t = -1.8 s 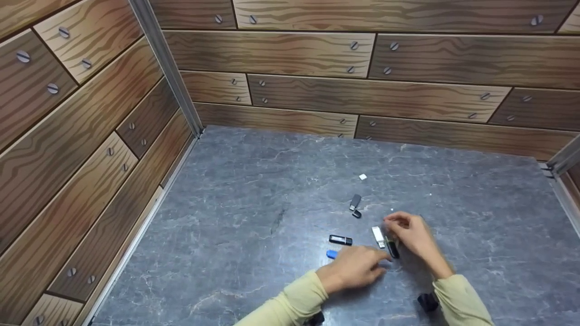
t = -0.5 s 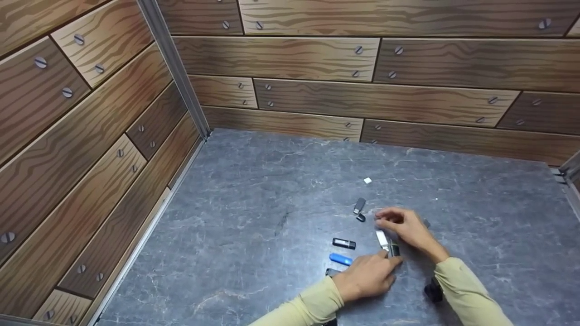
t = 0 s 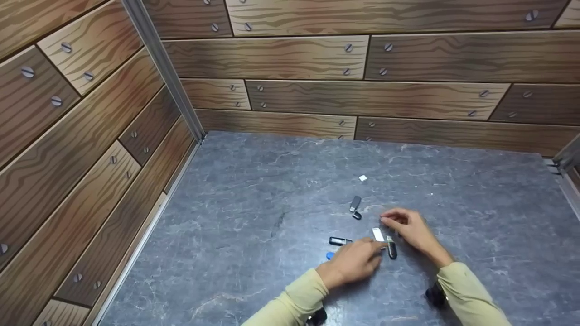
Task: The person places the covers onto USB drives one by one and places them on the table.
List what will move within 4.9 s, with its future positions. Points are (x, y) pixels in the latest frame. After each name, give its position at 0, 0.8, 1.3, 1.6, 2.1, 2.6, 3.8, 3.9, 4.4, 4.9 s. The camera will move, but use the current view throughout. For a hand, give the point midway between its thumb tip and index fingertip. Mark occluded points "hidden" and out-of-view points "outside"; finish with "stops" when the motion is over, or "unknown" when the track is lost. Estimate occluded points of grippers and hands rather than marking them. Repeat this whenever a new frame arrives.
black USB drive: (391, 248) (391, 248) (391, 247) (391, 246) (394, 245) (395, 245) (376, 231) (375, 231) (373, 236) (368, 236)
black USB cap: (357, 216) (357, 216) (357, 216) (357, 216) (357, 216) (357, 218) (355, 226) (356, 227) (358, 230) (358, 234)
left hand: (390, 253) (364, 219) (365, 220) (364, 220) (360, 221) (365, 221) (362, 231) (364, 232) (367, 236) (366, 238)
right hand: (387, 221) (396, 232) (398, 248) (396, 252) (400, 251) (403, 251) (387, 236) (387, 236) (384, 239) (379, 240)

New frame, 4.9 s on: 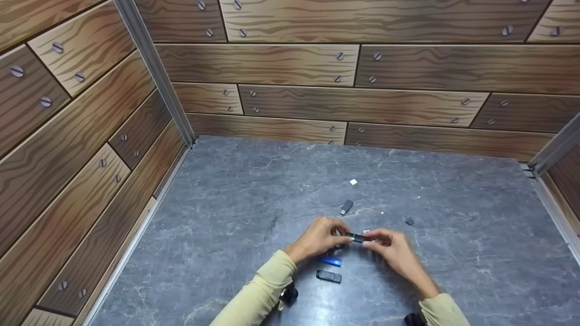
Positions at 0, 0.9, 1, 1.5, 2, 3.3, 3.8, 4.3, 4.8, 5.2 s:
black USB drive: (360, 238) (351, 231) (348, 231) (338, 233) stops
black USB cap: (350, 236) (340, 230) (338, 229) (328, 231) stops
left hand: (357, 240) (347, 234) (346, 233) (336, 235) (336, 237) (335, 232) (336, 223) (342, 212) (352, 202) (356, 207)
right hand: (370, 242) (360, 234) (358, 234) (350, 235) (350, 238) (357, 235) (372, 230) (394, 228) (415, 226) (416, 224)

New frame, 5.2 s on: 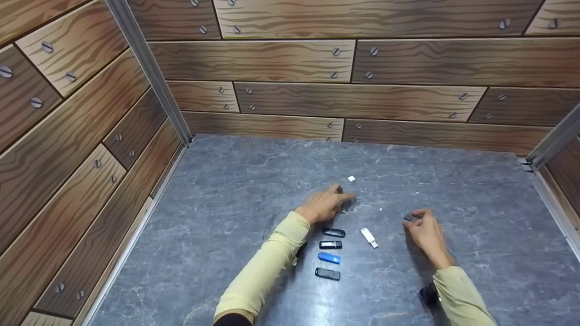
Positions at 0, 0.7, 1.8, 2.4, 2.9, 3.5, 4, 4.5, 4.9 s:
gray USB drive: (344, 205) (342, 205) (351, 212) (355, 217) (356, 220) (356, 221) (344, 216) (337, 221) (335, 222)
gray USB cap: (408, 217) (406, 219) (374, 218) (369, 220) (367, 222) (364, 223) (353, 218) (346, 222) (343, 223)
left hand: (354, 204) (345, 206) (352, 213) (356, 218) (357, 220) (357, 221) (348, 218) (340, 221) (338, 222)
right hand: (414, 220) (412, 223) (380, 222) (373, 224) (372, 225) (370, 225) (360, 221) (352, 225) (350, 226)

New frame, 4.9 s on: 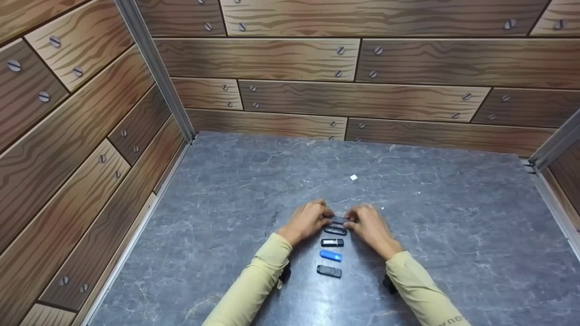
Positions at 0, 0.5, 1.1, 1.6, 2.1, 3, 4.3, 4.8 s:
white USB drive: (370, 236) (370, 236) (370, 236) (368, 238) (365, 240) (368, 233) (374, 216) (372, 216)
white USB cap: (353, 177) (353, 177) (353, 177) (353, 177) (354, 177) (353, 183) (356, 207) (359, 213)
left hand: (340, 221) (337, 215) (347, 201) (354, 188) (358, 180) (360, 190) (362, 213) (365, 219)
right hand: (352, 225) (367, 222) (377, 233) (374, 236) (374, 240) (377, 236) (385, 221) (382, 222)

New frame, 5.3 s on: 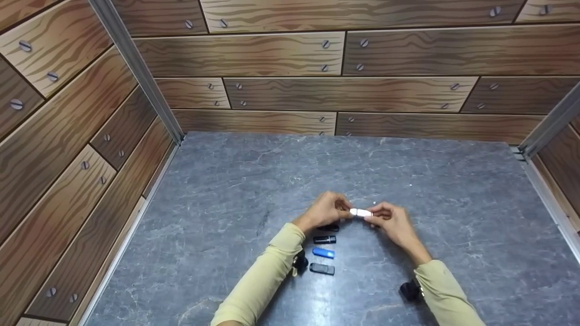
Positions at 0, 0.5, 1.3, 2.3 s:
white USB drive: (363, 213) (364, 214) (350, 207) (334, 207)
white USB cap: (353, 212) (355, 213) (341, 205) (324, 205)
left hand: (359, 216) (361, 218) (347, 211) (332, 209)
right hand: (372, 218) (374, 219) (360, 212) (346, 212)

